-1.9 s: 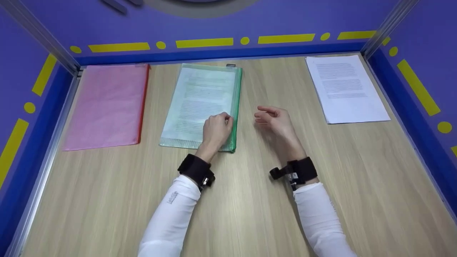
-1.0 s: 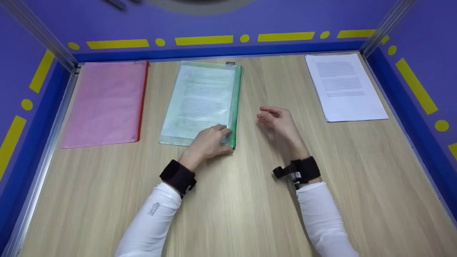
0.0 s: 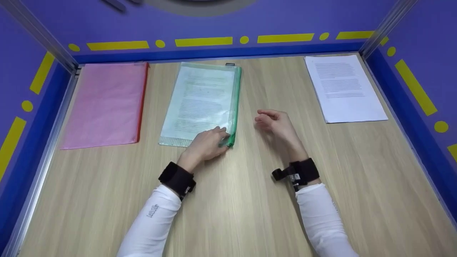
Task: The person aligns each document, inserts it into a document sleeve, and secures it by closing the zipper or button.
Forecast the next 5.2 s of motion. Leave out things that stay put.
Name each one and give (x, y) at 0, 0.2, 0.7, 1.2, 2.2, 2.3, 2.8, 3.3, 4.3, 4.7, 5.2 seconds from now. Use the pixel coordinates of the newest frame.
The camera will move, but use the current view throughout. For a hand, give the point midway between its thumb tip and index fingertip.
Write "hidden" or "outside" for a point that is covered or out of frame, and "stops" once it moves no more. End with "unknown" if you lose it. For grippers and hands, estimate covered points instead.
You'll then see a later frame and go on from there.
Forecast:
green zipper document sleeve: (202, 104) (202, 104) (202, 103) (204, 100) (205, 100) (205, 100) (206, 100) (206, 101) (207, 103) (210, 105) (218, 104)
white printed document: (201, 102) (201, 102) (202, 101) (203, 100) (205, 99) (205, 100) (205, 100) (205, 100) (207, 102) (209, 104) (218, 103)
left hand: (231, 143) (230, 143) (227, 135) (226, 125) (227, 121) (227, 121) (228, 123) (229, 125) (233, 128) (233, 128) (229, 128)
right hand: (261, 116) (261, 116) (261, 116) (258, 117) (233, 127) (232, 127) (230, 130) (239, 125) (248, 120) (252, 118) (259, 116)

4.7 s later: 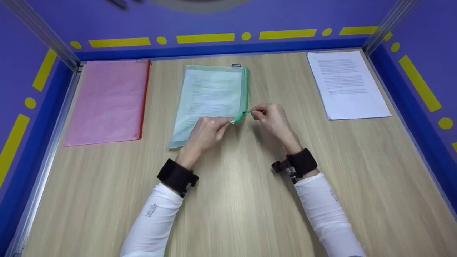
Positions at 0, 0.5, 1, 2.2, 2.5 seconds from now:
green zipper document sleeve: (212, 101) (220, 100) (226, 97) (234, 95) (232, 95)
white printed document: (211, 101) (220, 100) (225, 96) (233, 94) (232, 95)
left hand: (235, 125) (231, 124) (222, 121) (204, 120) (201, 119)
right hand: (254, 114) (262, 113) (269, 111) (285, 108) (290, 108)

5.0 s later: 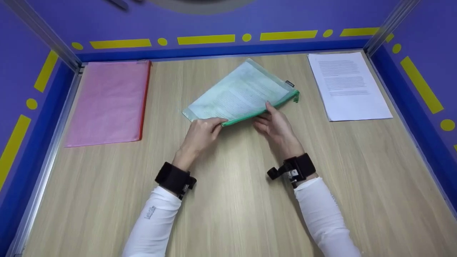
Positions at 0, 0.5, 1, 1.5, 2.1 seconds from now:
green zipper document sleeve: (240, 94) (243, 99) (248, 101) (247, 97) (241, 95)
white printed document: (239, 94) (242, 98) (247, 101) (245, 96) (239, 94)
left hand: (227, 126) (245, 141) (239, 135) (208, 113) (205, 116)
right hand: (268, 108) (260, 113) (266, 114) (267, 111) (265, 109)

